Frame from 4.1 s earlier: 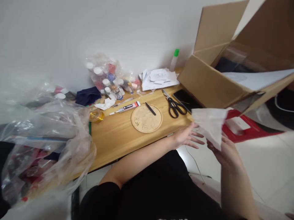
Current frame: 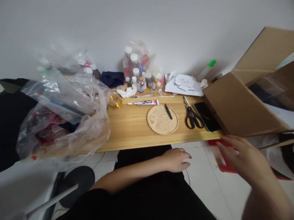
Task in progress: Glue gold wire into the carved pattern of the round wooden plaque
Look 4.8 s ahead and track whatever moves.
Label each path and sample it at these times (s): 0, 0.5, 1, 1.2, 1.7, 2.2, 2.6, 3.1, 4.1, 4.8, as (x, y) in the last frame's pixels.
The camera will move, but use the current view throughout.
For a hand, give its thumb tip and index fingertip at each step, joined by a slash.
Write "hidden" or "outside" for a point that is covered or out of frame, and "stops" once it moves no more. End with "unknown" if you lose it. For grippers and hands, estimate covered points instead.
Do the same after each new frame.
black tweezers: (168, 111) (168, 111) (168, 111) (168, 111) (168, 108) (173, 97) (169, 107) (168, 111) (165, 127) (167, 120)
left hand: (191, 166)/(194, 161) (166, 130)/(171, 129) (153, 121)/(158, 121) (148, 120)/(149, 124) (144, 125)/(146, 125) (151, 118)/(151, 113) (149, 122)/(152, 116) (149, 122)/(153, 115) (149, 120)/(154, 115) (150, 120)/(155, 116)

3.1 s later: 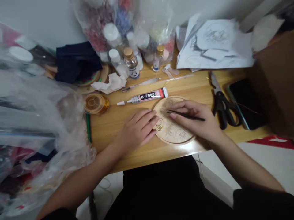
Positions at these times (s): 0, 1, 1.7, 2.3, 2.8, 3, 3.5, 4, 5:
black tweezers: (186, 115) (182, 141) (182, 123) (182, 124) (177, 126) stops
large black-handled scissors: (223, 104) (223, 104) (223, 104) (223, 104) (223, 104) (223, 104) (223, 104) (223, 104) (219, 109)
small red-handled scissors: hidden hidden hidden hidden hidden hidden (269, 126) (241, 113) (206, 99)
right hand: (170, 117)/(171, 110) (176, 137)/(176, 133) (186, 123)/(177, 116) (184, 122)/(174, 116) (180, 122)/(171, 115) (204, 139)/(194, 129) (283, 173)/(278, 164) (227, 121)/(230, 118) (224, 126)/(225, 119)

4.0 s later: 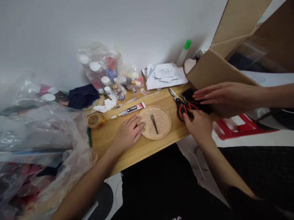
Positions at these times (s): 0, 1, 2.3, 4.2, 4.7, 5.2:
small red-handled scissors: (188, 107) (170, 104) stops

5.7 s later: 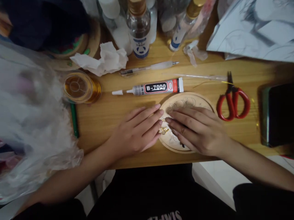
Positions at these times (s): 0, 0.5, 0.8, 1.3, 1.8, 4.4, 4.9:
left hand: (158, 133)/(161, 124) (159, 131)/(161, 123) (157, 131)/(160, 124) (158, 130)/(160, 124) (158, 131)/(160, 126) (157, 129)/(164, 113) (159, 135)/(166, 121)

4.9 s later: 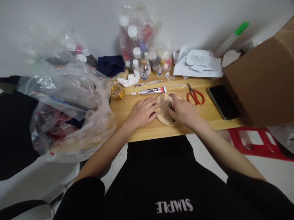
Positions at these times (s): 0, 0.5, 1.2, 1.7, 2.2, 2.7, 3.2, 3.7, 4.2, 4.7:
black tweezers: (172, 111) (190, 93) (178, 107) (175, 109) stops
right hand: (166, 106)/(167, 97) (177, 93)/(177, 90) (167, 107)/(166, 99) (166, 110)/(164, 101) stops

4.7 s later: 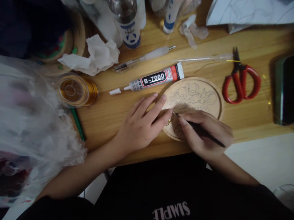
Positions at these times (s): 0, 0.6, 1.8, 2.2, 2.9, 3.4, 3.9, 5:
black tweezers: (200, 130) (198, 131) (198, 130) (197, 132) (205, 125) (200, 124) (199, 125) (198, 129)

